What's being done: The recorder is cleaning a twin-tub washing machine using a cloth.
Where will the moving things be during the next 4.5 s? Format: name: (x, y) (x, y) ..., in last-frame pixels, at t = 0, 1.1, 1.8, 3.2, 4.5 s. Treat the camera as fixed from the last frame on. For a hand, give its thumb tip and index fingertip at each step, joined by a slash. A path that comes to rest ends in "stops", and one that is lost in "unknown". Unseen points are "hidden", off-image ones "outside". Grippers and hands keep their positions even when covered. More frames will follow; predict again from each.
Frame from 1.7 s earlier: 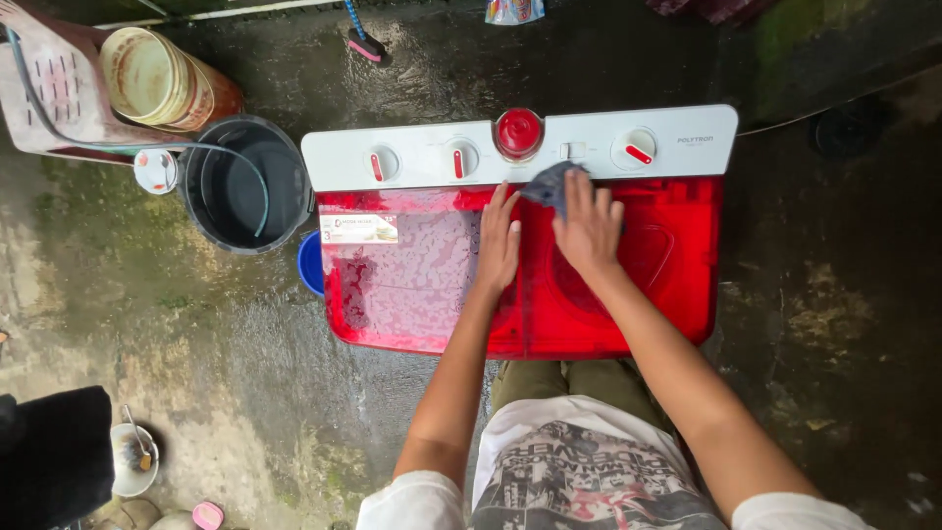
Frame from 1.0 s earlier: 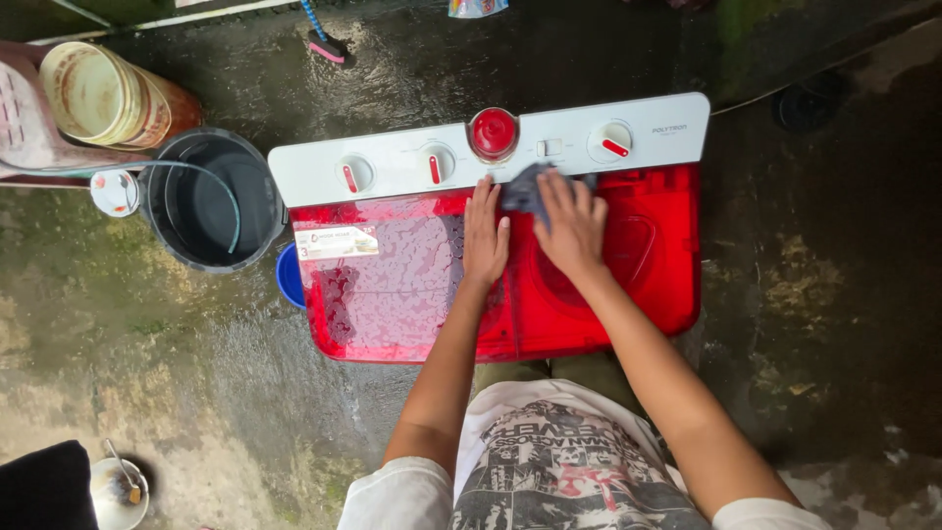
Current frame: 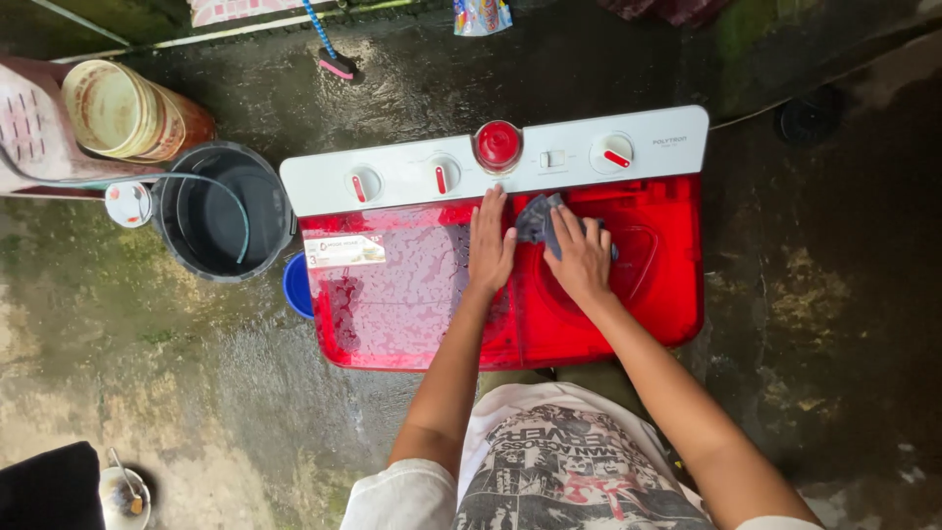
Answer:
dark blue checked cloth: (551, 224) (564, 201) (551, 263) (583, 248) (475, 287)
left hand: (513, 228)/(502, 193) (517, 221)/(512, 190) (485, 270)/(480, 240) (582, 262)/(561, 247) (426, 272)/(403, 265)
right hand: (549, 251)/(555, 208) (558, 216)/(554, 176) (526, 288)/(517, 256) (557, 220)/(565, 205) (463, 244)/(463, 235)

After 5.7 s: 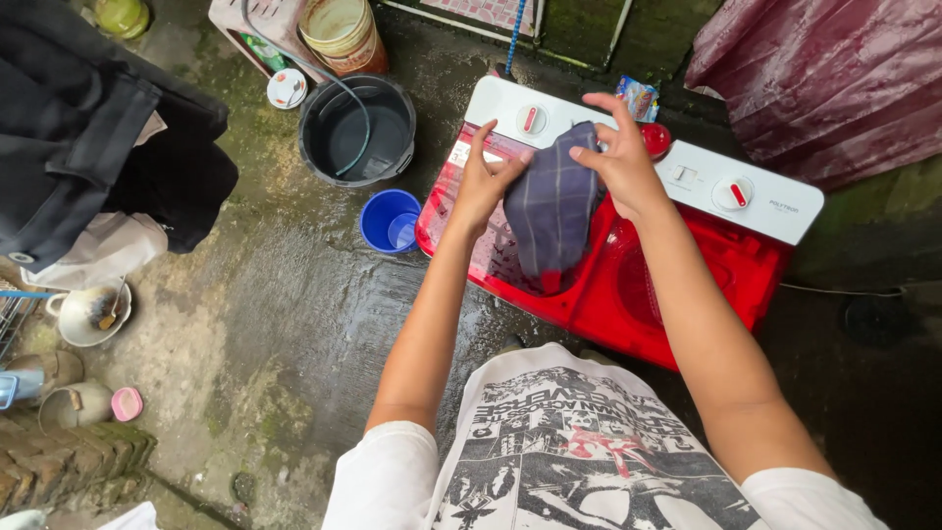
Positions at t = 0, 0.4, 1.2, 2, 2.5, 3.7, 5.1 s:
dark blue checked cloth: (556, 203) (547, 166) (515, 227) (555, 210) (577, 212) (487, 136) (671, 237)
left hand: (527, 158)/(496, 122) (527, 192)/(527, 176) (486, 213)/(465, 199) (493, 233)/(483, 201) (491, 235)/(475, 199) (488, 228)/(467, 193) (606, 252)/(600, 224)
right hand: (574, 153)/(591, 94) (575, 153)/(579, 120) (516, 222)/(518, 193) (518, 226)/(533, 190) (541, 226)/(552, 192) (460, 167)/(457, 128) (642, 259)/(653, 221)

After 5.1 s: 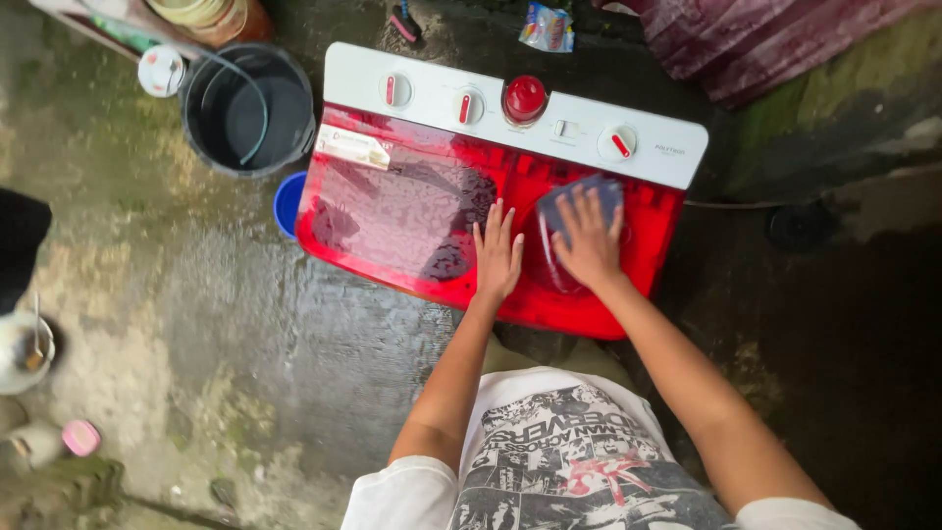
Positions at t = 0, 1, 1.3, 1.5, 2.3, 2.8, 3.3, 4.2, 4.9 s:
dark blue checked cloth: (580, 209) (546, 174) (544, 180) (548, 178) (541, 199) (487, 244) (400, 204) (481, 218) (460, 220)
left hand: (519, 238)/(508, 208) (538, 211)/(501, 189) (548, 206)/(510, 182) (533, 218)/(508, 194) (431, 270)/(415, 249) (406, 272)/(392, 254) (391, 272)/(378, 254) (415, 265)/(404, 244) (437, 254)/(416, 241)
right hand: (556, 236)/(560, 196) (544, 204)/(524, 177) (536, 220)/(518, 191) (549, 213)/(532, 184) (522, 230)/(507, 199) (495, 286)/(461, 265) (400, 238)/(369, 212) (477, 256)/(453, 228) (474, 255)/(437, 237)

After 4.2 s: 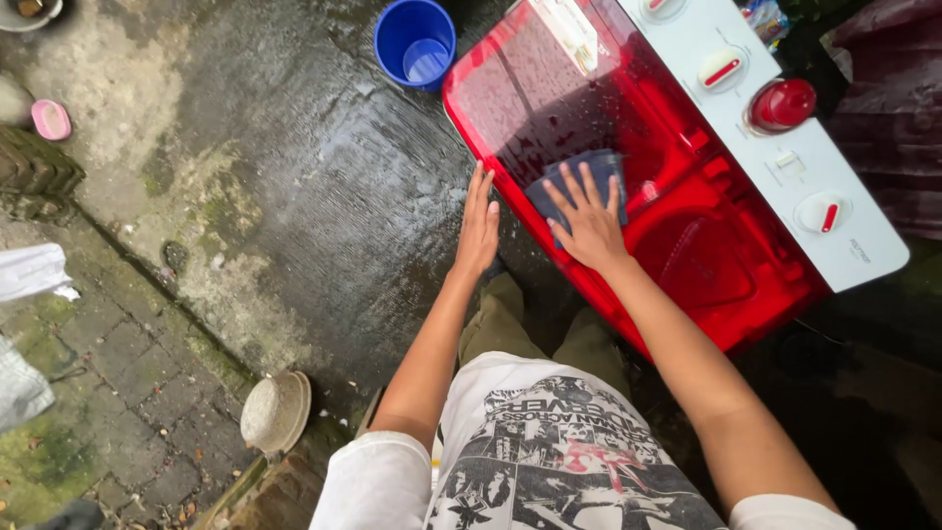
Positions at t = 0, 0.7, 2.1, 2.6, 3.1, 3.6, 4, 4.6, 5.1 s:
dark blue checked cloth: (580, 188) (561, 179) (607, 105) (582, 159) (599, 234) (647, 230) (712, 264) (862, 299) (812, 163)
left hand: (495, 201)/(492, 171) (519, 200)/(503, 174) (535, 166)/(495, 142) (535, 174)/(496, 150) (544, 204)/(524, 172) (584, 282)/(578, 250) (689, 323)/(658, 286) (860, 293)/(872, 265) (747, 191)/(724, 165)
right hand: (551, 222)/(547, 182) (551, 221)/(529, 183) (592, 157)/(573, 110) (581, 207)/(557, 168) (576, 278)/(562, 241) (652, 249)/(669, 207) (741, 267)/(722, 244) (855, 282)/(809, 259) (796, 205)/(791, 163)

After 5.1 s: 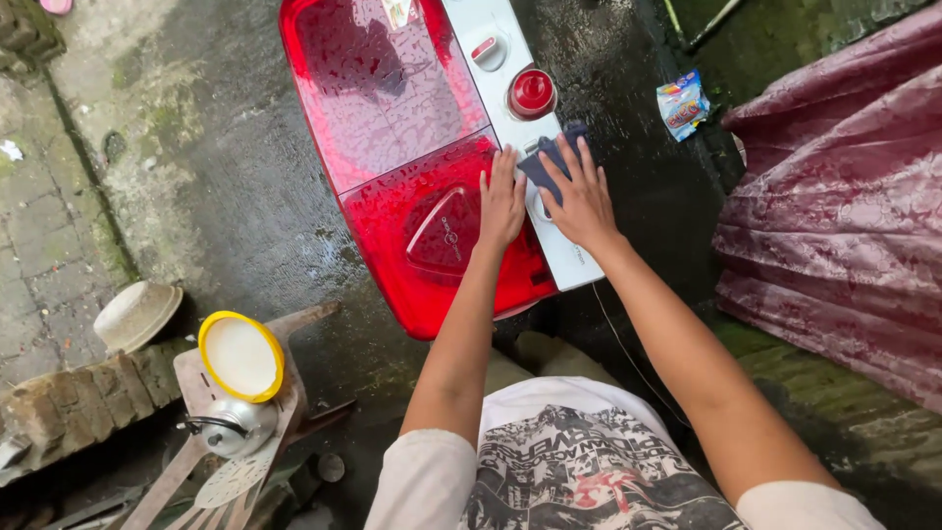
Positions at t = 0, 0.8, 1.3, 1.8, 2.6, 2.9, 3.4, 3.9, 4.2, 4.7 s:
dark blue checked cloth: (556, 162) (545, 136) (583, 205) (575, 180) (503, 319) (554, 317) (510, 336) (520, 344) (558, 336) (555, 350)
left hand: (519, 179)/(510, 153) (523, 180)/(516, 148) (526, 184)/(521, 152) (528, 189)/(528, 158) (467, 320)/(458, 291) (461, 319)/(456, 288) (454, 311)/(449, 283) (469, 318)/(462, 292) (479, 327)/(467, 298) (480, 322)/(472, 293)
right hand: (541, 196)/(542, 157) (543, 149)/(551, 104) (584, 214)/(597, 173) (575, 191)/(592, 149) (494, 352)/(473, 327) (548, 340)/(539, 316) (507, 355)/(502, 328) (514, 371)/(503, 342) (547, 356)/(544, 329) (562, 358)/(563, 334)

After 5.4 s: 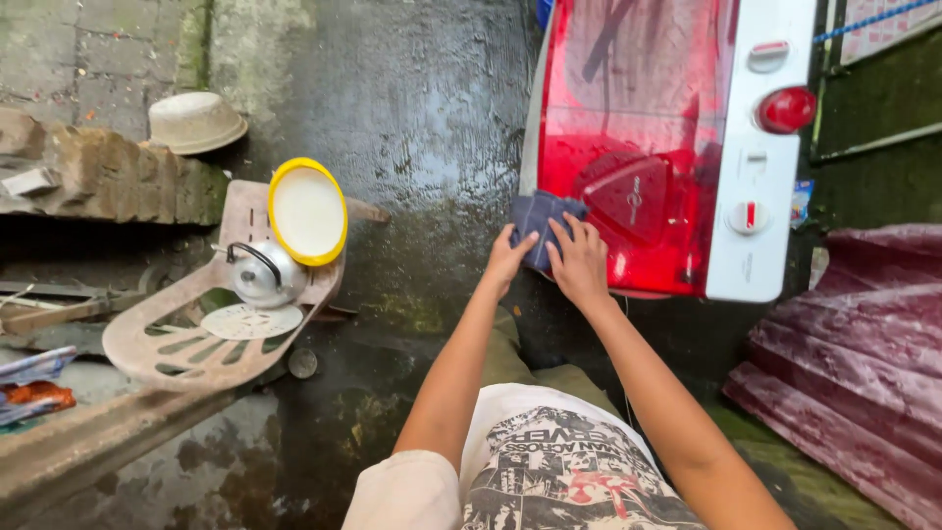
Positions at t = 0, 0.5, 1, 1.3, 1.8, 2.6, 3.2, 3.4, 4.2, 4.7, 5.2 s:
dark blue checked cloth: (545, 225) (543, 198) (517, 201) (512, 146) (507, 144) (519, 110) (517, 167) (586, 146) (691, 129) (695, 175) (739, 229)
left hand: (536, 234)/(525, 224) (555, 198)/(531, 180) (532, 211)/(509, 189) (526, 157)/(507, 136) (519, 154)/(509, 137) (532, 124)/(519, 107) (510, 192)/(513, 159) (580, 187)/(606, 148) (606, 138)/(612, 101) (614, 145)/(617, 108) (629, 187)/(631, 157)
right hand: (547, 245)/(553, 217) (548, 232)/(547, 200) (531, 230)/(547, 190) (534, 170)/(537, 141) (531, 146)/(538, 111) (537, 148)/(545, 115) (592, 135)/(601, 115) (663, 167)/(673, 151) (651, 122)/(685, 92) (647, 179)/(678, 145) (682, 238)/(709, 203)

